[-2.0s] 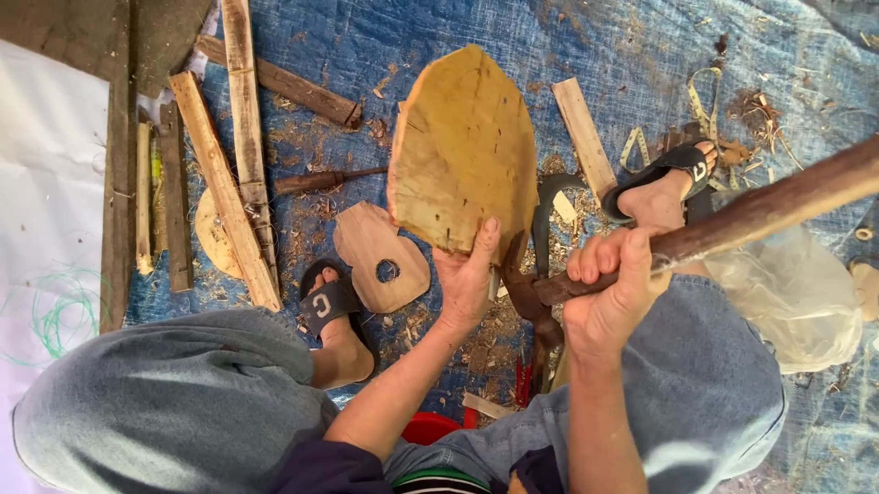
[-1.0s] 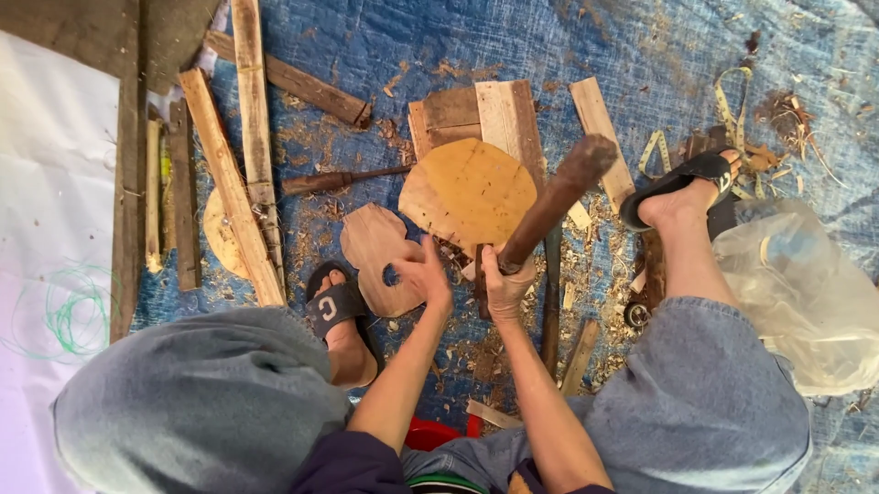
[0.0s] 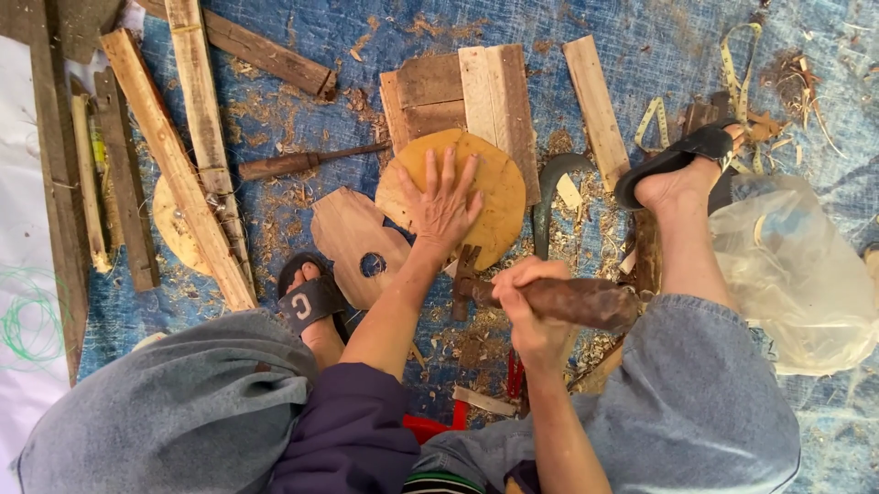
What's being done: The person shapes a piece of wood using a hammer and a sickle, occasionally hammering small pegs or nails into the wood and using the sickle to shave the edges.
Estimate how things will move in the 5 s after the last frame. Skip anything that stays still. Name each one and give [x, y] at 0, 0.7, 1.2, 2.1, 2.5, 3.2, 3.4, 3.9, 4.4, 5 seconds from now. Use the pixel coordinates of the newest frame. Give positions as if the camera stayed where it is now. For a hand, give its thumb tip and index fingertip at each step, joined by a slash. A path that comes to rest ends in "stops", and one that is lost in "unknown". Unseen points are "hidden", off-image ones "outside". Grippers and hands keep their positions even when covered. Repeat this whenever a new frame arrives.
rounded yellow wooden board: [450, 200] [456, 197] [451, 174] [450, 177] [450, 177] [450, 177] [450, 177] [450, 177] [468, 199] [487, 250]
claw hammer with long wooden handle: [543, 296] [488, 370] [605, 401] [680, 422] [671, 389] [529, 325] [510, 338] stops
thin pale wooden strip: [452, 268] [452, 268] [452, 268] [452, 268] [452, 268] [452, 268] [452, 268] [452, 268] [497, 267] [524, 301]
left hand: [476, 187]/[477, 152] [490, 172]/[474, 129] [462, 150]/[447, 108] [502, 292]/[516, 291] [514, 307]/[511, 311] [523, 267]/[522, 292] [511, 269]/[510, 298] [442, 252]/[428, 253] [484, 268]/[490, 268] [456, 280]/[495, 235]
right hand: [500, 284]/[518, 287] [472, 481]/[484, 476] [631, 400]/[621, 413] [844, 477]/[796, 465] [799, 398]/[762, 397] [547, 271]/[556, 255] [515, 287]/[515, 282] [592, 268]/[610, 275] [483, 264]/[476, 260] [507, 302]/[500, 315]

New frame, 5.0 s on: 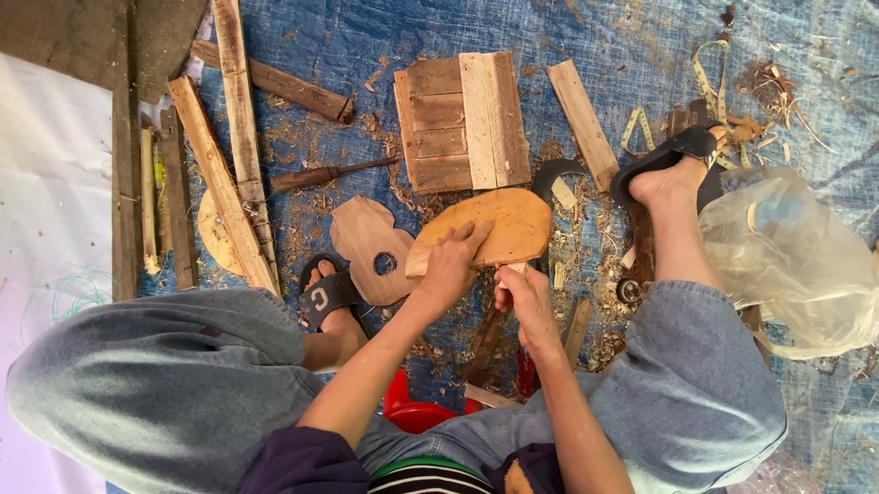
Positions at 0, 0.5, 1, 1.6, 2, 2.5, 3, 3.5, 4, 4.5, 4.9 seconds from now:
rounded yellow wooden board: [483, 231] [466, 244] [460, 223] [502, 230] [534, 250] [506, 243] [421, 281] [433, 265] [433, 265] [448, 271] [435, 270]
thin pale wooden strip: [516, 268] [495, 279] [524, 306] [489, 247] [479, 231] [501, 235] hidden hidden hidden hidden hidden
left hand: [459, 266]/[492, 223] [456, 279]/[478, 236] [515, 309]/[512, 242] [498, 278]/[506, 218] [502, 279]/[503, 255] [501, 276]/[504, 214] [469, 279]/[472, 267] [475, 240]/[472, 238] [476, 234]/[463, 241] [492, 252]/[481, 252] [472, 243]/[463, 250]
right hand: [501, 269]/[496, 283] [477, 282]/[474, 284] [500, 310]/[496, 312] [476, 333]/[472, 314] [497, 317]/[487, 321] [502, 305]/[507, 281] [464, 262]/[466, 257] [487, 226]/[487, 229] [476, 221]/[476, 231] [491, 247]/[493, 255] [470, 238]/[479, 242]

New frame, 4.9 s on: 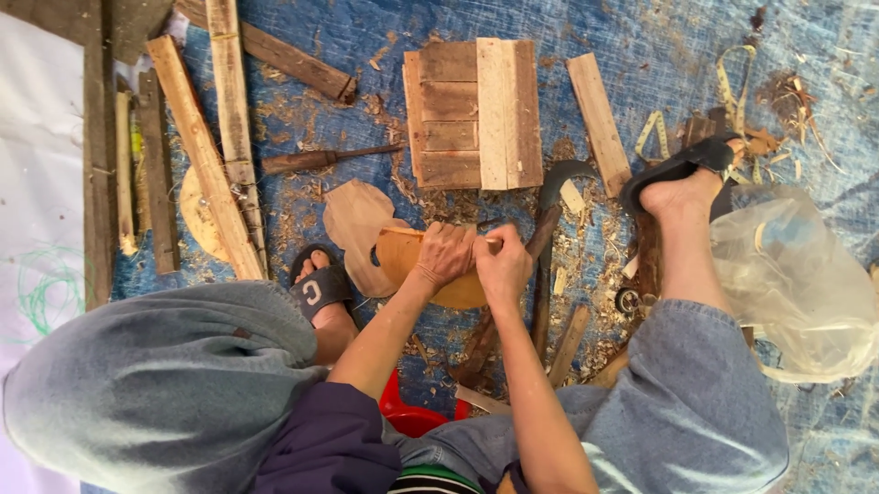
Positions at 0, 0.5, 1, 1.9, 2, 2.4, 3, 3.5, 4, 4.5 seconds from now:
rounded yellow wooden board: [434, 268] [425, 266] [412, 263] [445, 296] [442, 299] [415, 289] [419, 296] [450, 263] [496, 279] [487, 284]
left hand: [475, 242]/[464, 247] [456, 232]/[448, 241] [420, 204]/[414, 229] [479, 199]/[479, 251] [478, 198]/[479, 251] [468, 188]/[492, 228] [444, 193]/[468, 219] [416, 198]/[425, 229] [498, 227]/[505, 218] [500, 231]/[503, 228]
right hand: [473, 237]/[483, 242] [452, 231]/[457, 241] [510, 284]/[507, 305] [533, 271]/[536, 286] [531, 271]/[534, 286] [510, 271]/[515, 287] [499, 272]/[500, 286] [555, 269]/[523, 247] [570, 274]/[548, 288] [557, 276]/[546, 295]

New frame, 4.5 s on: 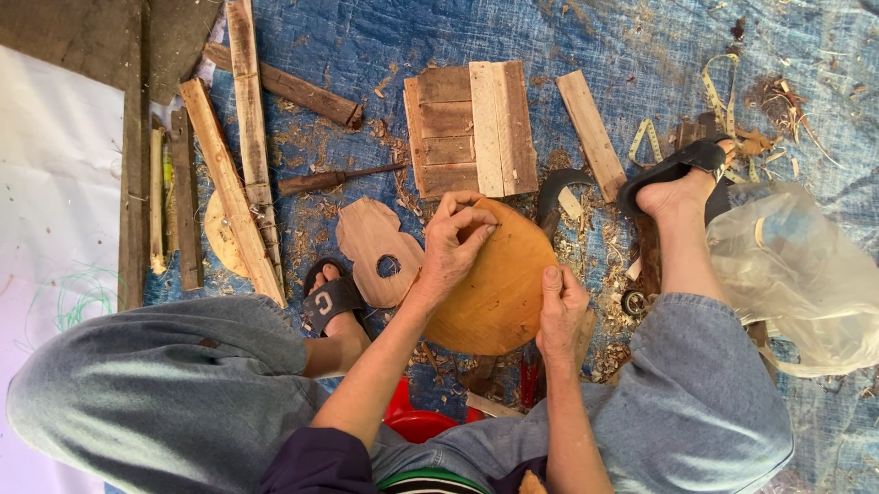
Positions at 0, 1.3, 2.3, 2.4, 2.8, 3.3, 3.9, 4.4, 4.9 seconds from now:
rounded yellow wooden board: [485, 277] [492, 269] [506, 248] [509, 243] [524, 226] [527, 213] [456, 186] [458, 182] [456, 178]
left hand: [491, 224]/[494, 220] [439, 194]/[440, 193] [442, 191]/[450, 204] [445, 193]/[453, 208] [465, 223]/[472, 223] [466, 219]/[473, 217] [442, 227]/[427, 217] [445, 217]/[430, 220] [443, 217]/[430, 217]
right hand: [553, 269]/[544, 288] [561, 261]/[549, 267] [589, 252]/[574, 245] [587, 250]/[573, 245] [623, 241]/[588, 227] [623, 237]/[644, 206] [525, 259]/[531, 251] [502, 217]/[495, 197] [551, 266]/[559, 260]

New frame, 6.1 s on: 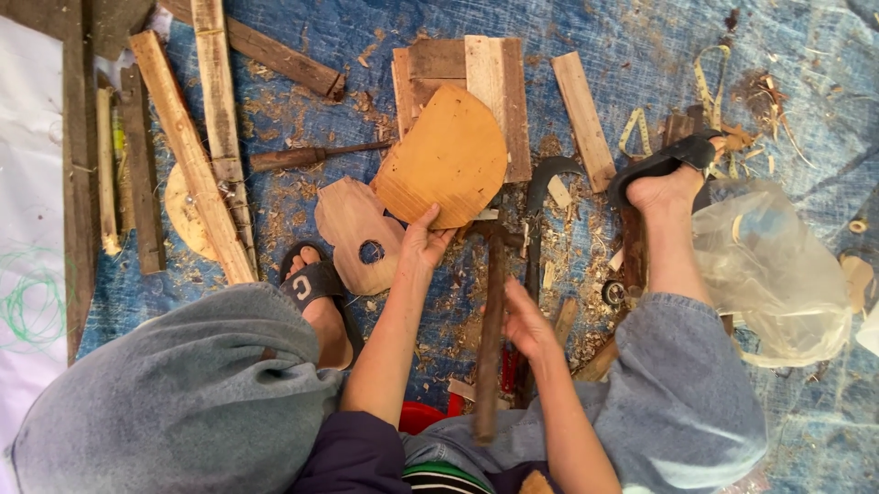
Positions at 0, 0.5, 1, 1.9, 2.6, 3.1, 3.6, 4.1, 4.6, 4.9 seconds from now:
rounded yellow wooden board: [442, 159] [444, 154] [448, 146] [452, 151] [451, 155] [449, 150] [444, 149] [444, 147] [451, 166] [467, 210]
claw hammer with long wooden handle: [492, 322] [504, 322] [510, 279] [535, 261] [529, 286] [553, 297] [487, 326] [472, 336] stops
left hand: [440, 204]/[428, 205] [440, 198]/[428, 197] [441, 188]/[424, 194] [437, 188]/[418, 192] [435, 188]/[420, 192] [432, 187]/[417, 192] [408, 185]/[361, 188] [478, 161]/[482, 107] [441, 137]/[425, 107] [456, 163]/[424, 131]
right hand: [500, 284]/[509, 274] [510, 281]/[517, 274] [529, 241]/[519, 248] [548, 211]/[525, 226] [545, 227]/[524, 240] [546, 250]/[544, 254] [455, 297]/[462, 301] [482, 274]/[491, 273] [524, 271]/[540, 272] [534, 233]/[535, 229]

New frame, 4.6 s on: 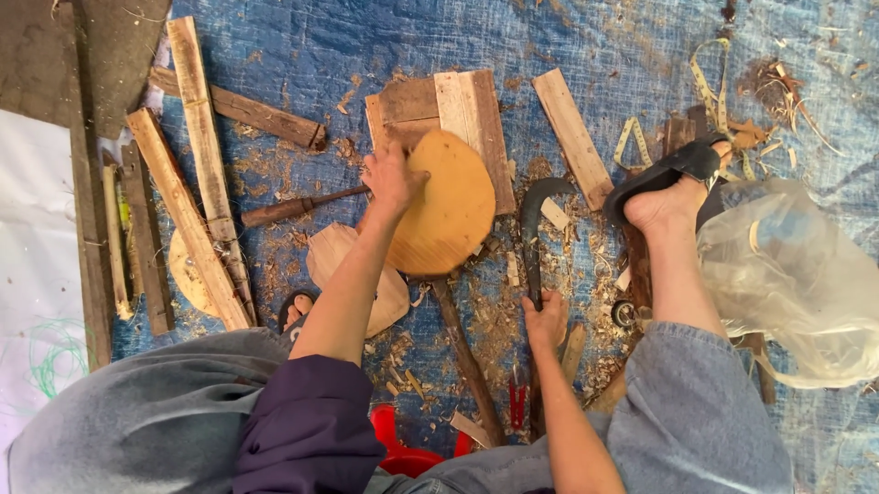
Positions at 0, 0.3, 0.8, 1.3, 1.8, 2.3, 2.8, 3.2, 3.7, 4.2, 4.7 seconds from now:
rounded yellow wooden board: [437, 204] [453, 249] [437, 283] [463, 296] [466, 316] [445, 341] [445, 350] [443, 347] [389, 280] [394, 276] [385, 269]
left hand: [423, 177]/[404, 150] [437, 204]/[401, 177] [415, 245]/[407, 230] [415, 273]/[416, 235] [422, 290]/[419, 254] [443, 311]/[448, 284] [448, 313]/[457, 281] [455, 321]/[461, 281] [362, 251]/[367, 232] [400, 258]/[374, 218] [392, 279]/[369, 247]
right hand: [524, 301]/[542, 300] [520, 271]/[525, 263] [461, 299]/[464, 284] [478, 352]/[478, 330] [502, 362]/[497, 337] [523, 319]/[520, 310] [530, 316]/[526, 306] [527, 313]/[523, 302] [572, 274]/[575, 262] [457, 298]/[472, 277] [444, 349]/[462, 338]

